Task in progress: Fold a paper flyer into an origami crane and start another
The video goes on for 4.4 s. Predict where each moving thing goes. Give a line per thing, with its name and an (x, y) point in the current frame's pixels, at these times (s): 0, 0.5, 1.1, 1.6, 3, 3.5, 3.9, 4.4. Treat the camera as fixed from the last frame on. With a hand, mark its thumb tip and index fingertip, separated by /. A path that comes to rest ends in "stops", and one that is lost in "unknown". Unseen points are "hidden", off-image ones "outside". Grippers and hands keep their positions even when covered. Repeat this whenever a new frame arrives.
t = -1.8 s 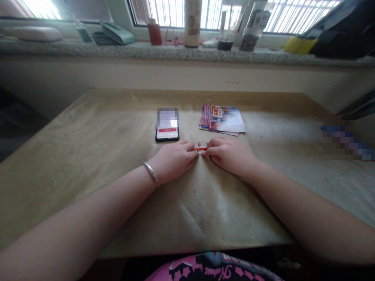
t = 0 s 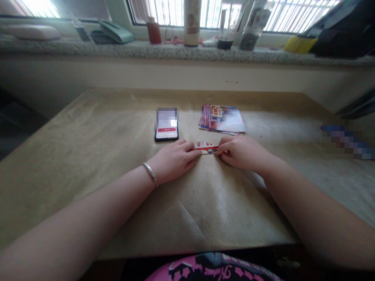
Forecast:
left hand: (196, 161)/(202, 154) (197, 162)/(199, 156) (194, 157)/(191, 157) (194, 158)/(202, 152) (196, 160)/(201, 154) (196, 161)/(201, 154) (199, 164)/(202, 154) (191, 156)/(201, 153)
right hand: (223, 154)/(216, 157) (217, 154)/(211, 155) (216, 150)/(211, 153) (211, 150)/(204, 146) (214, 151)/(201, 151) (208, 152)/(201, 150) (204, 158)/(203, 156) (206, 156)/(202, 155)

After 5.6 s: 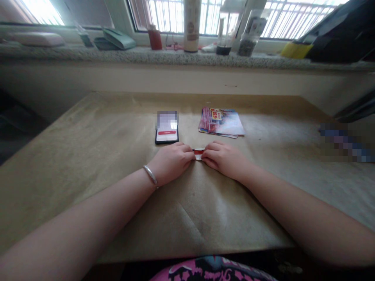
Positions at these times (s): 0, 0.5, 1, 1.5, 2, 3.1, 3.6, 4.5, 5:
left hand: (191, 159)/(192, 161) (190, 161)/(193, 159) (192, 162)/(199, 157) (194, 163)/(198, 158) (193, 162)/(197, 159) (192, 162)/(197, 159) (193, 162)/(199, 159) (191, 162)/(195, 160) (186, 163)/(190, 162)

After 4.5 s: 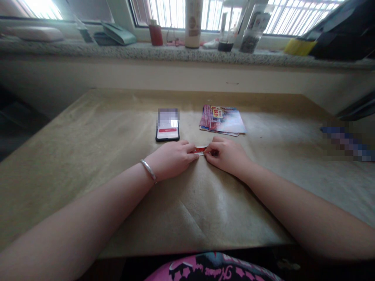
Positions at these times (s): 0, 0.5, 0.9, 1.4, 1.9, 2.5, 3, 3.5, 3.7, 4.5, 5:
right hand: (207, 154)/(207, 156) (208, 154)/(208, 157) (208, 154)/(206, 155) (212, 154)/(208, 157) (218, 155)/(213, 157) (217, 156)/(213, 158) (211, 154)/(209, 153) (206, 154)/(206, 154) (207, 153)/(206, 155) stops

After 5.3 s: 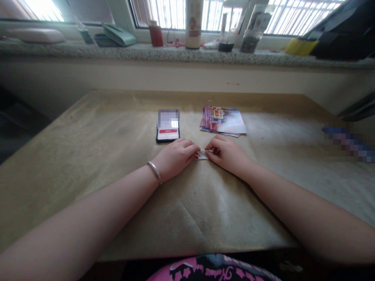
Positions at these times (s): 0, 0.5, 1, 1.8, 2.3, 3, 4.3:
left hand: (195, 155)/(198, 152) (197, 154)/(193, 156) (195, 154)/(192, 156) (193, 154)/(191, 157) (194, 154)/(193, 156) (192, 153)/(197, 159) (193, 153)/(196, 154)
right hand: (208, 153)/(208, 153) (206, 155)/(206, 155) (206, 154)/(206, 156) (217, 154)/(217, 156) (207, 155)/(206, 156) (209, 152)/(211, 150) (206, 152)/(206, 153)

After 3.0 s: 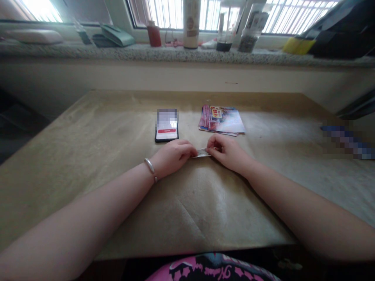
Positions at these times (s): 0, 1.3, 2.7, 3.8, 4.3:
left hand: (190, 153)/(195, 158) (192, 152)/(194, 153) (195, 155)/(196, 155) (198, 160)/(198, 158) (198, 165)/(200, 158)
right hand: (208, 151)/(209, 149) (204, 151)/(204, 152) (205, 156)/(206, 158) (204, 156)/(203, 154) (204, 153)/(202, 153)

